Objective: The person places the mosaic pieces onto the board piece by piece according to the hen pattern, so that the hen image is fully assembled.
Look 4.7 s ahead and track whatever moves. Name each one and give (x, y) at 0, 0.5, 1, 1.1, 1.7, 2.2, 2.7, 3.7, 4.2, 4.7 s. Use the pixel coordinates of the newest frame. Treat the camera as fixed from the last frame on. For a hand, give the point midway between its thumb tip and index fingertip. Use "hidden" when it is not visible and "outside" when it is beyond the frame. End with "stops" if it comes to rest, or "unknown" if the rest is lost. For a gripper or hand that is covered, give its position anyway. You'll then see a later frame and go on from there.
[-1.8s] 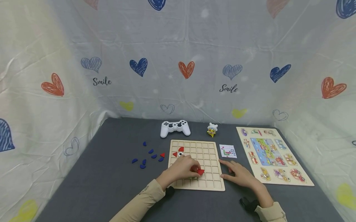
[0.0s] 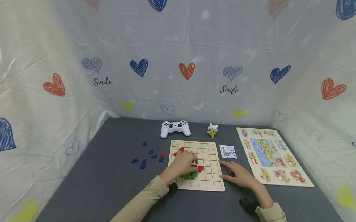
red triangle mosaic piece: (163, 155) (163, 155) (163, 155) (163, 155) (163, 156) (164, 155) (171, 160) (185, 177) (187, 184) (187, 184)
left hand: (197, 168) (182, 162) (164, 154) (163, 154) (162, 155) (163, 155) (170, 161) (184, 179) (186, 185) (186, 186)

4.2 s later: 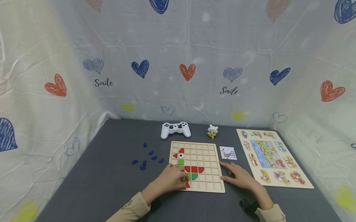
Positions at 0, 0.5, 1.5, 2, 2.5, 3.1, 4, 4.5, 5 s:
blue semicircle mosaic piece: (135, 162) (135, 162) (135, 162) (135, 162) (135, 162) (135, 163) (140, 159) (152, 158) (164, 161)
left hand: (186, 186) (186, 187) (181, 184) (162, 175) (141, 168) (135, 165) (140, 159) (152, 159) (164, 162)

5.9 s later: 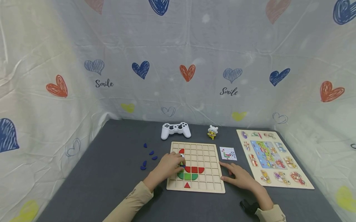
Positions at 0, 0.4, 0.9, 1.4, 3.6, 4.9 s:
blue semicircle mosaic piece: (183, 166) (189, 167) (196, 164) (201, 162) (201, 165) (201, 165)
left hand: (183, 168) (190, 168) (197, 166) (201, 163) (196, 165) (156, 171)

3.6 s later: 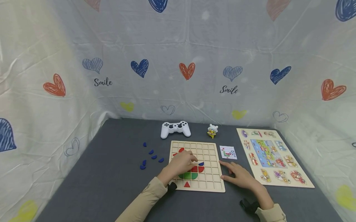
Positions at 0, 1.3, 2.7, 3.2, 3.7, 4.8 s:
blue semicircle mosaic piece: (143, 167) hidden (149, 168) (161, 166) (173, 164) (192, 159)
left hand: (195, 164) (156, 170) (149, 171) (161, 167) (173, 166) (192, 161)

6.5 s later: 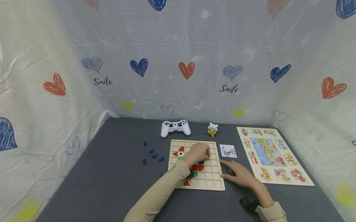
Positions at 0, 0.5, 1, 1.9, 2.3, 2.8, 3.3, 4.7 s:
blue semicircle mosaic piece: (145, 144) (145, 144) (145, 144) (145, 144) (145, 144) (145, 145) (144, 145) (168, 149)
left hand: (208, 158) (206, 155) (195, 153) (167, 150) (155, 148) (146, 145) (144, 146) (168, 151)

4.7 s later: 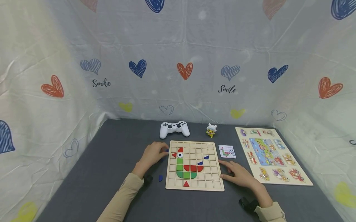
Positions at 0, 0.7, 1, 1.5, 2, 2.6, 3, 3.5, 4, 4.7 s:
blue semicircle mosaic piece: (167, 150) (182, 156) (186, 156) (195, 159) (205, 160) (208, 163) stops
left hand: (167, 152) (183, 157) (187, 158) (196, 161) (205, 162) (208, 163) (208, 164) (205, 162) (193, 162) (167, 161)

